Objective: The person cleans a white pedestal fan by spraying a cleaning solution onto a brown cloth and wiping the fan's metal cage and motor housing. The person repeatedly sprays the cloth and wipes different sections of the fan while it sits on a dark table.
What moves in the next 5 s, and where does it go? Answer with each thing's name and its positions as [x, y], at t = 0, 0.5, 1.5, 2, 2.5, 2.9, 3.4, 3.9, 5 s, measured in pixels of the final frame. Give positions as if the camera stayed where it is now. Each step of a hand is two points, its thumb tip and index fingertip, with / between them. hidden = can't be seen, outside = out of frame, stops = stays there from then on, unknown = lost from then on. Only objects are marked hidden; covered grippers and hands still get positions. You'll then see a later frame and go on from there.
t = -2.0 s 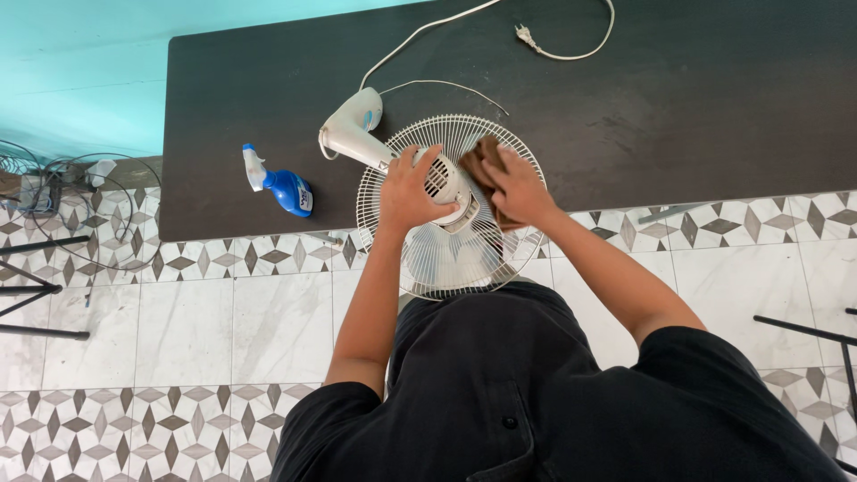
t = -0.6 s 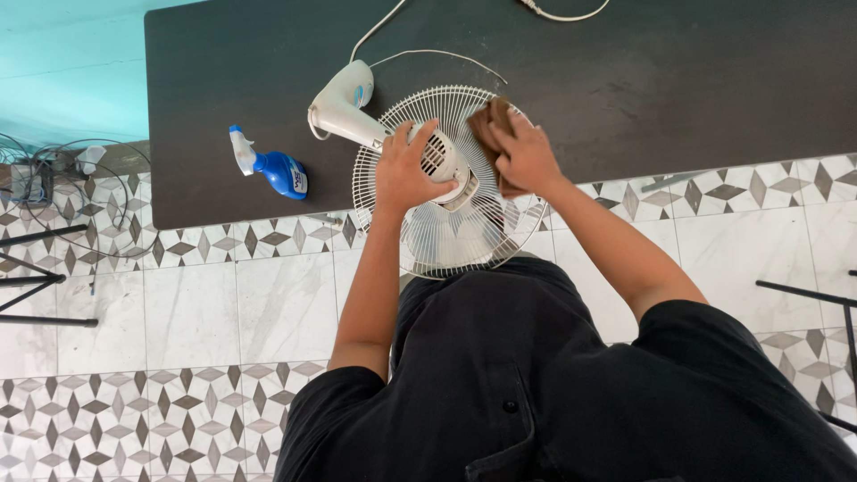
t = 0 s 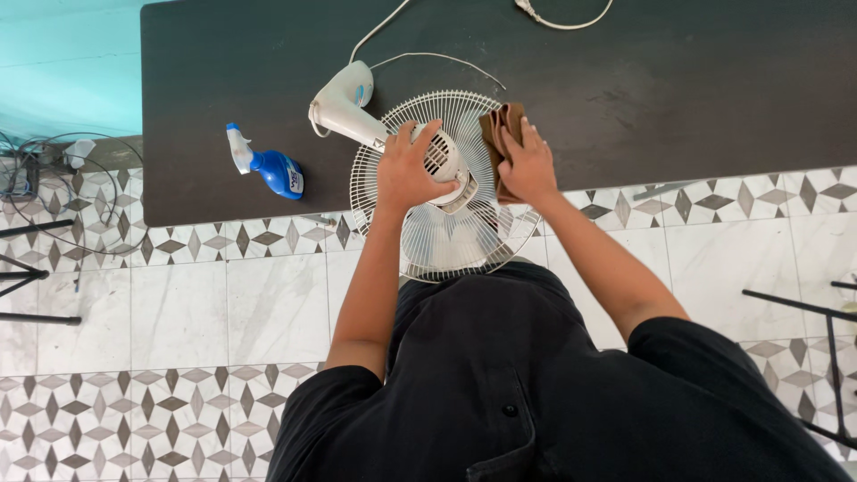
white electric fan: [445, 185] [445, 188] [446, 195] [436, 194] [436, 186] [422, 195] [451, 190] [437, 196] [438, 193]
brown cloth: [505, 142] [487, 161] [496, 151] [495, 146] [492, 144] [486, 156] [496, 158] [503, 146] [472, 157]
left hand: [454, 185]/[438, 123] [453, 186]/[440, 122] [453, 196]/[436, 134] [442, 195]/[427, 132] [443, 187]/[424, 125] [448, 188]/[426, 132] stops
right hand: [506, 164]/[504, 130] [497, 183]/[492, 147] [499, 180]/[494, 145] [494, 175]/[491, 141] [498, 172]/[494, 138] [497, 180]/[488, 147] [500, 191]/[491, 155] [502, 174]/[499, 139] [486, 186]/[476, 156]

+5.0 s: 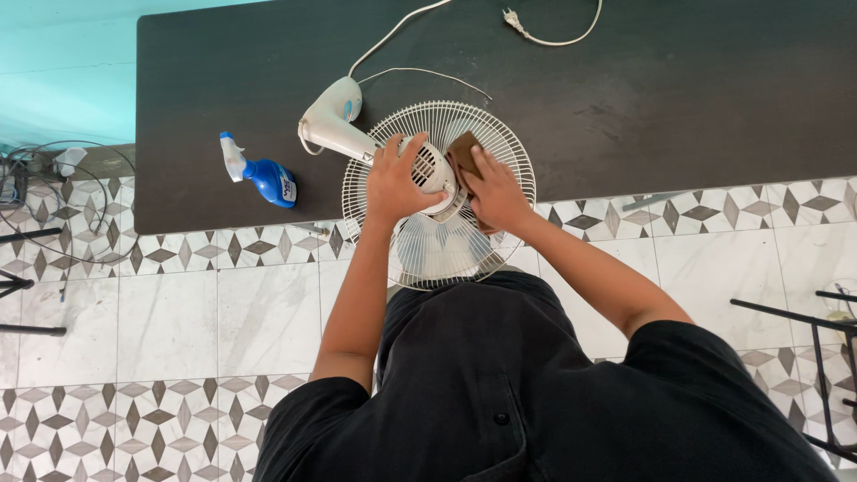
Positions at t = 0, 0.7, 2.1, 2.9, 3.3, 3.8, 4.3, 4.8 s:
white electric fan: [438, 194] [437, 193] [438, 189] [437, 193] [430, 189] [423, 134] [418, 135] [418, 143]
brown cloth: [467, 162] [478, 162] [475, 172] [492, 146] [475, 153] [478, 176] [476, 179] [489, 179]
left hand: [443, 195]/[425, 136] [443, 193]/[424, 135] [443, 190]/[426, 131] [444, 188]/[425, 131] [440, 178]/[417, 121] [428, 118]/[399, 59] [437, 127]/[407, 66] [445, 122]/[400, 68]
right hand: [481, 190]/[471, 162] [493, 187]/[479, 158] [494, 198]/[485, 167] [503, 164]/[493, 137] [486, 175]/[478, 144] [486, 210]/[479, 180] [462, 223]/[475, 180] [486, 215]/[483, 169]

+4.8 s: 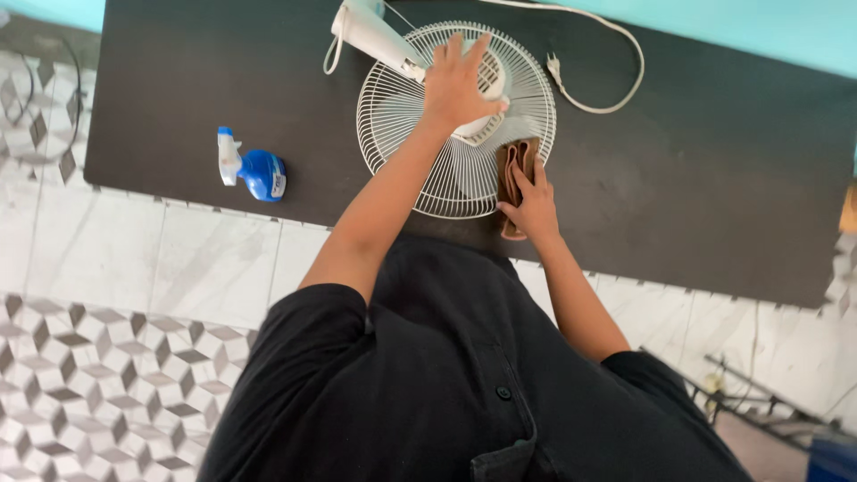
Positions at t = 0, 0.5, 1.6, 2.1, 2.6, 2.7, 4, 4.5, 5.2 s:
white electric fan: [457, 116] [435, 142] [435, 142] [435, 142] [435, 142] [435, 142] [435, 142] [402, 117] [446, 166]
brown cloth: [517, 177] [522, 204] [411, 226] [404, 229] [416, 213] [419, 212] [486, 225] [458, 207] [544, 205]
blue spray bottle: [254, 170] [254, 170] [329, 200] [326, 210] [332, 201] [334, 204] [184, 128] [219, 140] [219, 140]
left hand: [505, 105]/[485, 32] [272, 217]/[255, 229] [355, 203]/[349, 188] [359, 217]/[354, 205] [372, 207]/[362, 199] [376, 208]/[366, 200] [233, 139]/[178, 139] [340, 142]/[303, 129] [396, 265]/[381, 243]
right hand: [501, 211]/[515, 166] [523, 220]/[516, 186] [434, 212]/[407, 190] [419, 211]/[412, 190] [427, 195]/[416, 174] [430, 191]/[419, 172] [506, 201]/[497, 196] [469, 177]/[479, 169] [540, 179]/[545, 168]

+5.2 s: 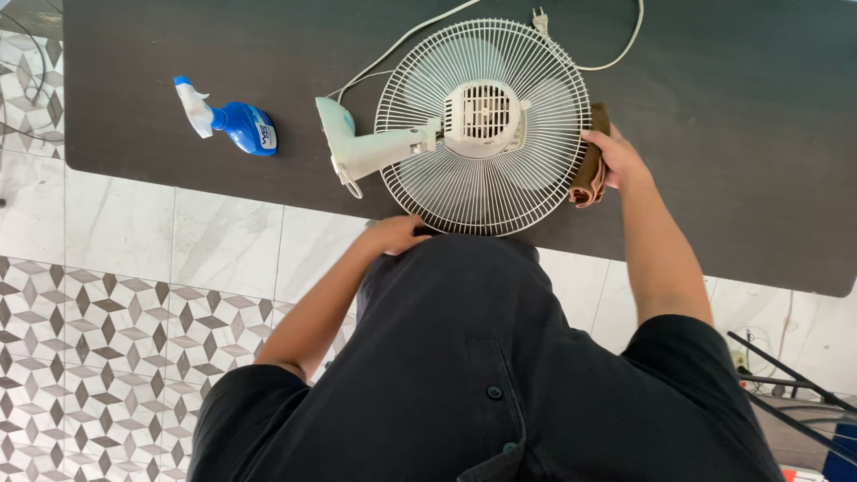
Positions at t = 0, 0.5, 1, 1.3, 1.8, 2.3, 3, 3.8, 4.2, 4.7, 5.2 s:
white electric fan: [479, 127] [495, 130] [468, 115] [442, 129] [434, 145] [445, 152] [457, 151] [472, 158] [476, 163] [484, 176] [505, 195]
brown cloth: [589, 161] [594, 139] [533, 124] [495, 105] [490, 121] [482, 134] [507, 115] [506, 120] [496, 130] [509, 118] [515, 117]
left hand: [435, 240]/[416, 217] [504, 164]/[503, 73] [477, 175]/[480, 102] [477, 178]/[476, 106] [476, 172]/[476, 100] [478, 171]/[477, 96] [481, 169]/[478, 93] [482, 169]/[479, 92] [481, 171]/[481, 92] [483, 168]/[481, 91] [490, 163]/[490, 81]
right hand: [585, 133]/[589, 119] [584, 133]/[598, 101] [515, 133]/[529, 104] [487, 129]/[482, 107] [476, 144]/[470, 122] [474, 152]/[467, 134] [500, 143]/[493, 110] [503, 154]/[496, 119] [493, 162]/[481, 129] [503, 155]/[496, 118] [506, 150]/[499, 111]

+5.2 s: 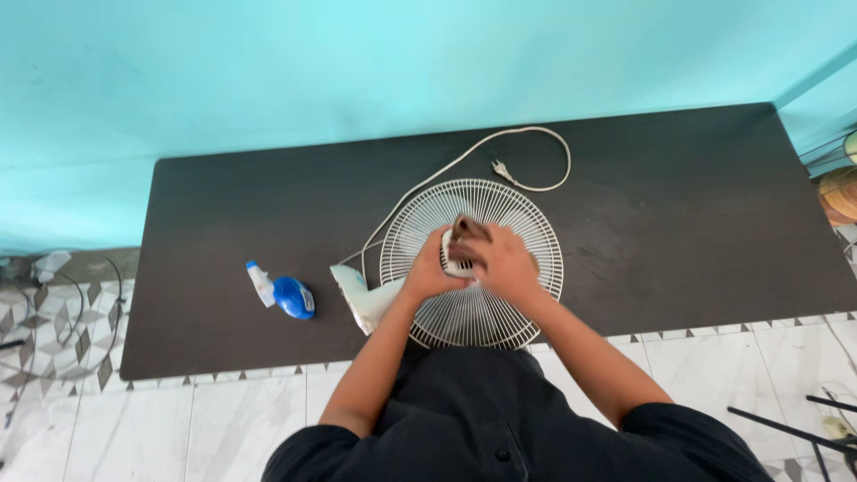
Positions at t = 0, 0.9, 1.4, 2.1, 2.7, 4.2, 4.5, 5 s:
brown cloth: [475, 242] [470, 251] [468, 245] [471, 235] [462, 255] [456, 248] [458, 251] [459, 258]
left hand: [470, 282]/[452, 226] [469, 281]/[453, 226] [466, 276]/[448, 220] [466, 277]/[448, 220] [467, 278]/[448, 220] [453, 277]/[433, 226] stops
right hand: [477, 267]/[463, 241] [473, 274]/[458, 250] [474, 268]/[460, 243] [473, 262]/[461, 237] [466, 273]/[451, 252] [457, 271]/[444, 246] [457, 273]/[445, 249] [462, 284]/[445, 256]

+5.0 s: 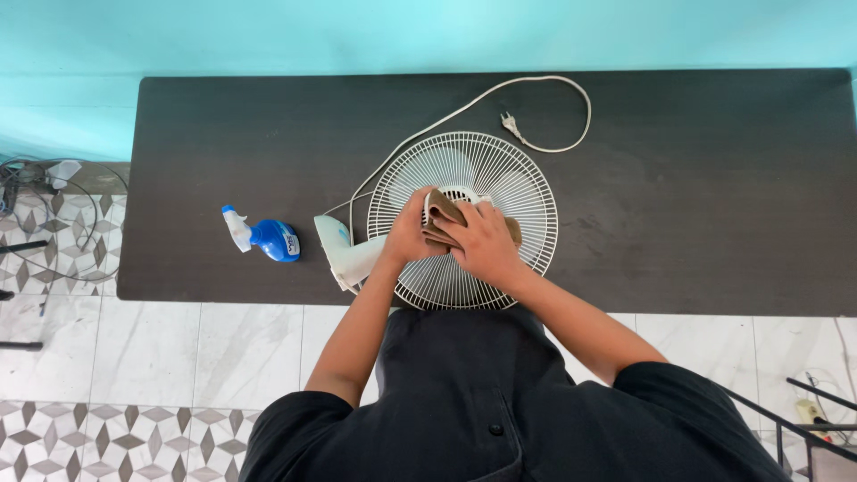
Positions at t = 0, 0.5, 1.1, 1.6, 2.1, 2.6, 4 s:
brown cloth: [453, 220] [452, 221] [460, 201] [460, 214] [456, 223] [449, 231] [469, 188]
right hand: [454, 247]/[438, 217] [456, 238]/[439, 216] [461, 231]/[447, 206] [462, 239]/[447, 212] [461, 244]/[444, 218] [455, 247]/[433, 225] [463, 216]/[449, 191]

